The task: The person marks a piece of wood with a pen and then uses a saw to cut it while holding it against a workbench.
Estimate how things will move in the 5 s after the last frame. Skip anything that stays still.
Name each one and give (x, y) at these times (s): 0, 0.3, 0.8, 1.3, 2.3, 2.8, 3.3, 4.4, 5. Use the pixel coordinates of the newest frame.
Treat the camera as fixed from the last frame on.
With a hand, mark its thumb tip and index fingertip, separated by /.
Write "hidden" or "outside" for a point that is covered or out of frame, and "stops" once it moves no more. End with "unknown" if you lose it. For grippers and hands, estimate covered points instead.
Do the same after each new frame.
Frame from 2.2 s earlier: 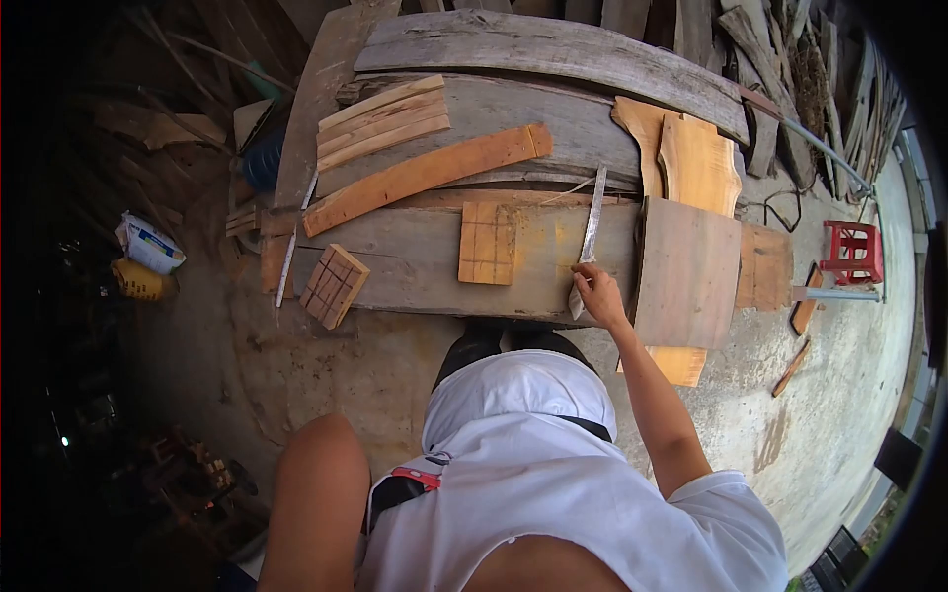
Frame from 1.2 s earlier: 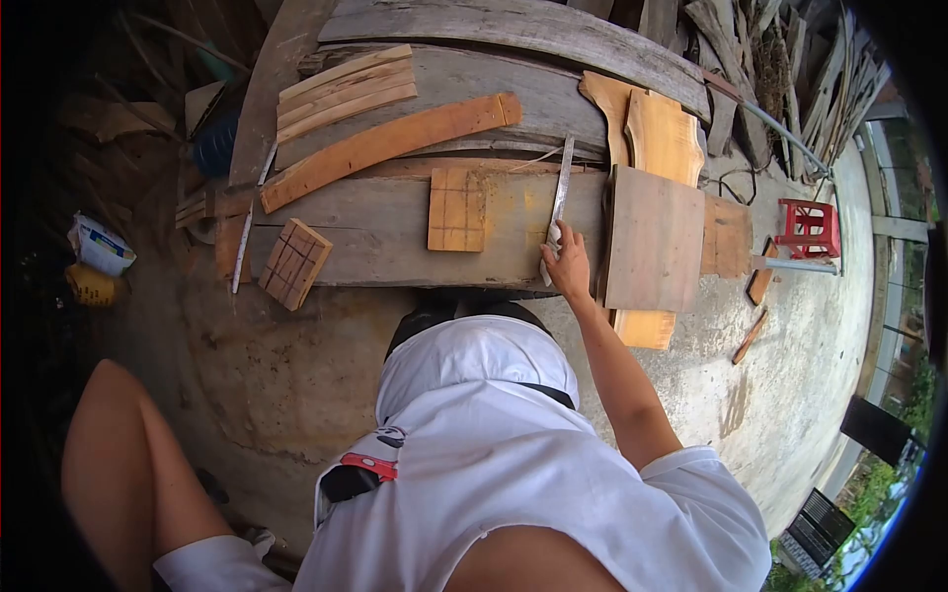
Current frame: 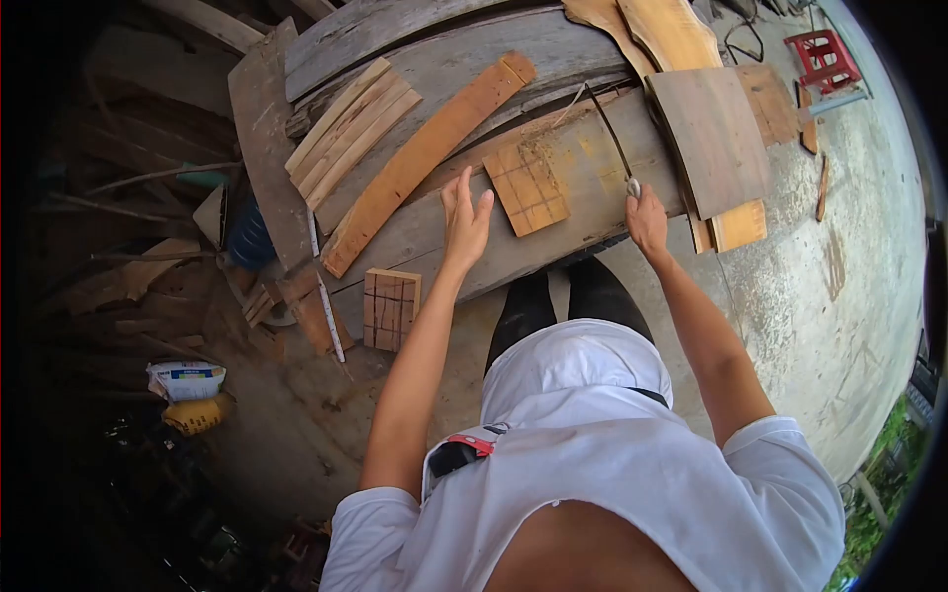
hand saw with cloth-wrapped handle: (618, 151) (604, 185) (588, 191) (586, 207) (583, 194) (579, 182) (580, 193) (583, 206) (579, 182)
left hand: (487, 189)/(464, 164) (518, 163)/(498, 142) (556, 149)/(540, 130) (560, 149)/(548, 135) (558, 148)/(547, 135) (552, 147)/(548, 134) (553, 148)/(547, 135) (560, 147)/(546, 136) (560, 147)/(547, 136)
right hand: (632, 199)/(639, 196) (604, 237)/(612, 243) (594, 241)/(602, 245) (601, 255)/(609, 258) (595, 240)/(602, 245) (594, 237)/(604, 239) (596, 245)/(605, 247) (596, 252)/(605, 254) (595, 237)/(605, 240)

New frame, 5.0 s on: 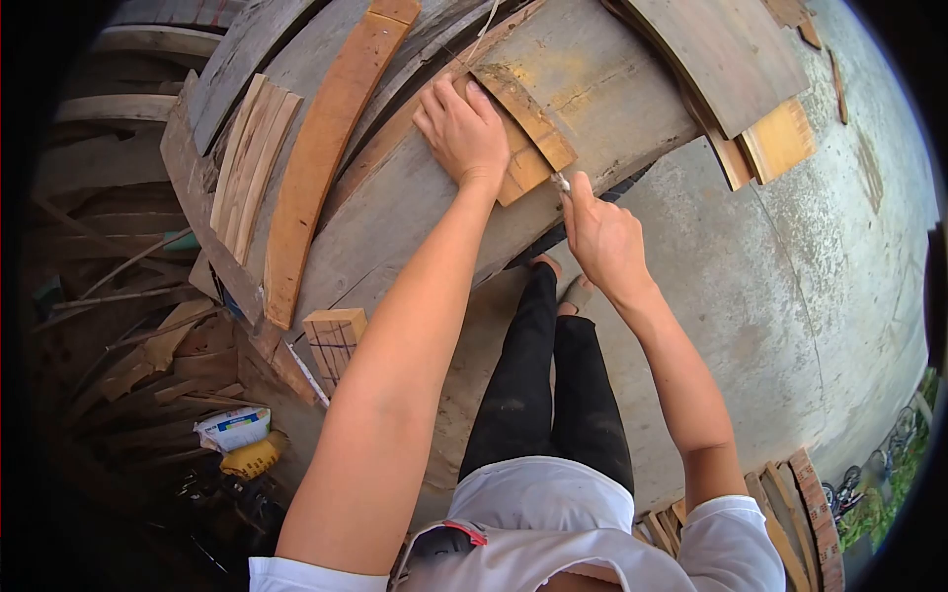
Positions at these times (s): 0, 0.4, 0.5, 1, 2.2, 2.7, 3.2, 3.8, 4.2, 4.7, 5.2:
hand saw with cloth-wrapped handle: (518, 126) (514, 129) (528, 146) (541, 156) (524, 135) (532, 144) (547, 159) (608, 79) (586, 66) (586, 73) (594, 59)
long orange-brown wooden plank: (317, 151) (317, 151) (317, 151) (317, 151) (317, 151) (317, 151) (317, 151) (317, 151) (317, 151) (321, 142) (415, 193)
right hand: (569, 203)/(586, 203) (567, 205)/(584, 202) (574, 215)/(591, 213) (581, 223)/(596, 221) (569, 202)/(584, 203) (574, 214)/(588, 212) (581, 226)/(595, 225) (621, 150)/(631, 156) (605, 124)/(618, 127) (604, 123)/(618, 127) (615, 118)/(628, 127)

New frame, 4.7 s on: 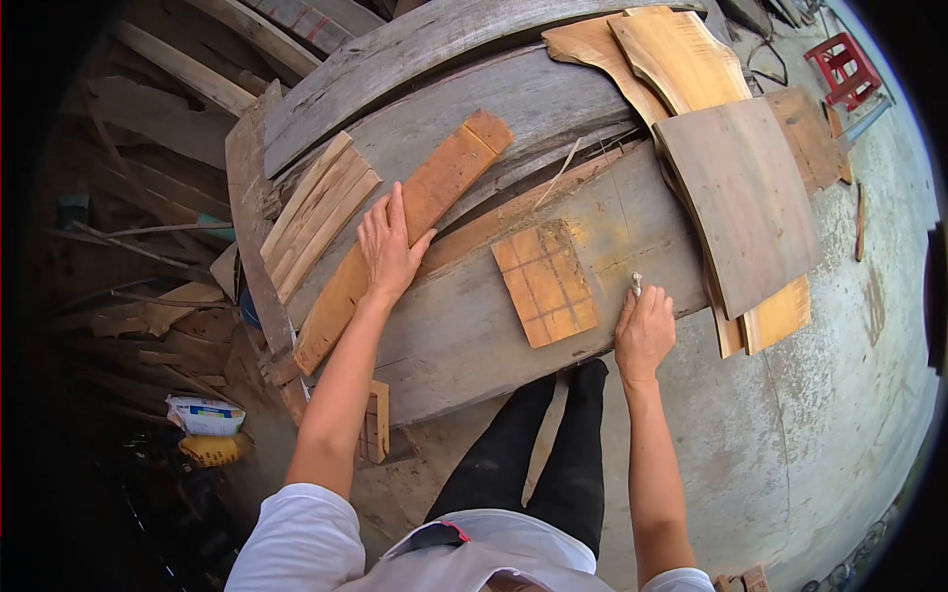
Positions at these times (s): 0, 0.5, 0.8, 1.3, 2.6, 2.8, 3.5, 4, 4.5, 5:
hand saw with cloth-wrapped handle: (630, 244) (639, 234) (599, 279) (583, 315) (586, 319) (581, 297) (587, 322) (588, 320) (592, 339) (592, 337)
long orange-brown wooden plank: (393, 237) (464, 315) (462, 320) (470, 316) (457, 316) (456, 319) (453, 315) stops
left hand: (429, 234)/(394, 183) (491, 341)/(478, 277) (550, 285)/(542, 247) (511, 252)/(503, 246) (512, 254)/(513, 232) stops
right hand: (631, 293)/(641, 298) (641, 292)/(649, 300) (607, 345)/(615, 352) (596, 372)/(608, 378) (592, 381)/(605, 384) (586, 361)/(599, 365) (591, 387)/(603, 389) (588, 381)/(602, 382) (592, 397)/(606, 399) (591, 403)/(603, 405)

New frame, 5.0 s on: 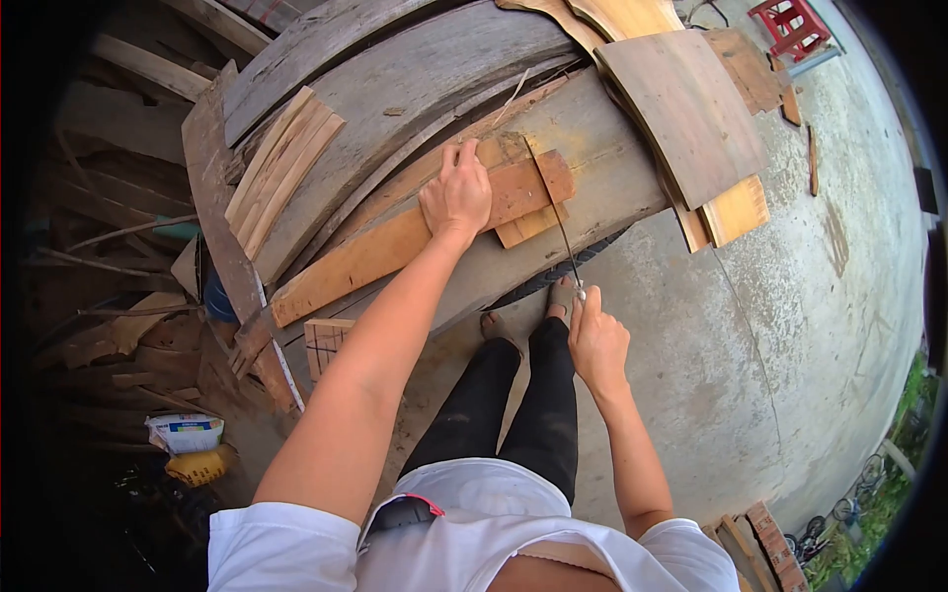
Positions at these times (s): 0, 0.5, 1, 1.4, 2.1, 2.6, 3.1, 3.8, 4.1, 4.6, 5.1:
hand saw with cloth-wrapped handle: (563, 229) (563, 229) (558, 218) (564, 235) (538, 165) (536, 162) (536, 162) (563, 228) (536, 164) (542, 176) (545, 185)
right hand: (573, 294)/(585, 296) (573, 291)/(585, 294) (566, 278)/(578, 279) (569, 291)/(582, 294) (555, 236)/(569, 239) (554, 233)/(567, 236) (553, 229)/(567, 233) (568, 282)/(581, 286) (555, 235)/(569, 238) (560, 247)/(575, 250) (562, 249)/(575, 256)

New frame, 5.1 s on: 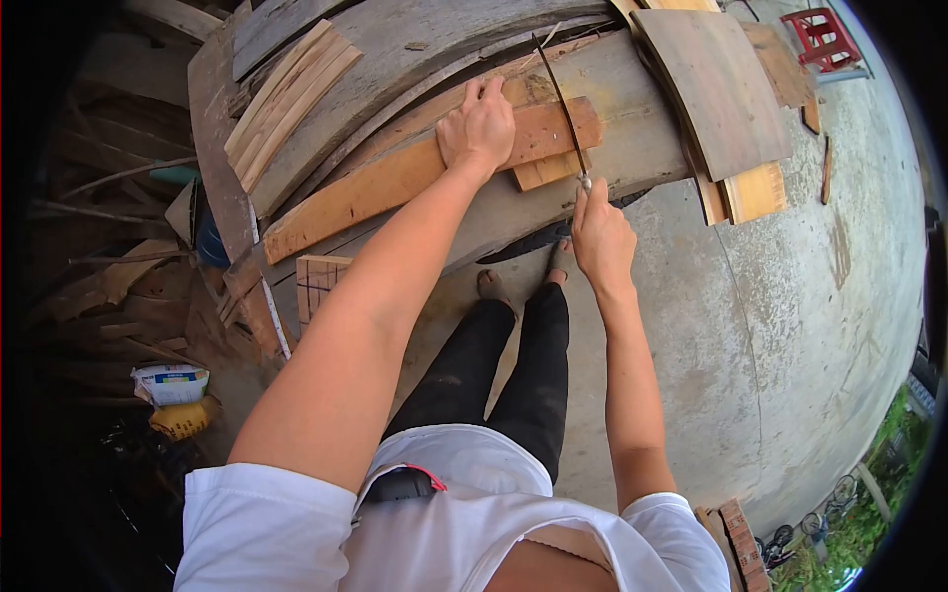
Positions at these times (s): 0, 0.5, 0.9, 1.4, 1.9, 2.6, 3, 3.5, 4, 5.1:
hand saw with cloth-wrapped handle: (572, 130) (576, 138) (567, 112) (572, 126) (574, 136) (581, 158) (589, 190) (589, 183) (584, 167) (566, 109)
right hand: (583, 197)/(596, 206) (581, 203)/(594, 209) (579, 185)/(592, 191) (580, 196)/(593, 202) (581, 202)/(594, 208) (586, 224)/(599, 232) (586, 248)/(597, 254) (587, 244)/(599, 248) (586, 231)/(597, 237) (577, 185)/(590, 189)

